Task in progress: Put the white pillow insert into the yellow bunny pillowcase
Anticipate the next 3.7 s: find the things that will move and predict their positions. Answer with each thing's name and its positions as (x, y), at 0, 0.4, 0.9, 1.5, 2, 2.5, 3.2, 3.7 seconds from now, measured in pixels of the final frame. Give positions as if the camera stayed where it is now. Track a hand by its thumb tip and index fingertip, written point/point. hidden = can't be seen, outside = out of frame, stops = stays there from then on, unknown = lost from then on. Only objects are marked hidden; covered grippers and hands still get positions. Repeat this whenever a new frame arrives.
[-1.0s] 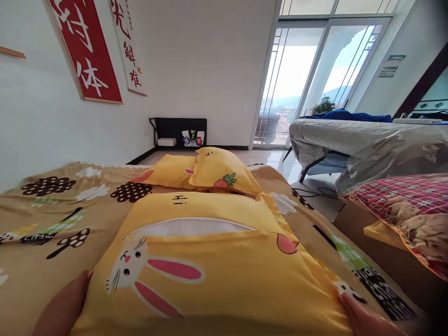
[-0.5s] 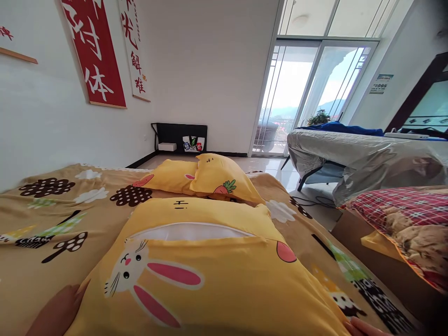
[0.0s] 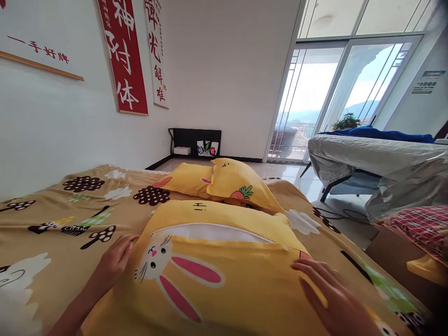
yellow bunny pillowcase with white insert: (214, 266) (220, 260) (211, 256) (219, 264) (218, 255) (215, 245) stops
left hand: (132, 245)/(138, 239) (149, 243)/(154, 245) (145, 246)/(151, 247) (148, 248)/(156, 241) (200, 246)/(203, 250) (276, 252)/(273, 252) (280, 250)/(280, 253) (281, 252)/(282, 256)
right hand: (304, 282)/(295, 270) (172, 236)/(169, 242) (156, 240)/(154, 244) (182, 246)/(186, 249) (288, 260)/(278, 253) (295, 262)/(285, 259) (296, 255)/(287, 252) (291, 256)/(281, 252)

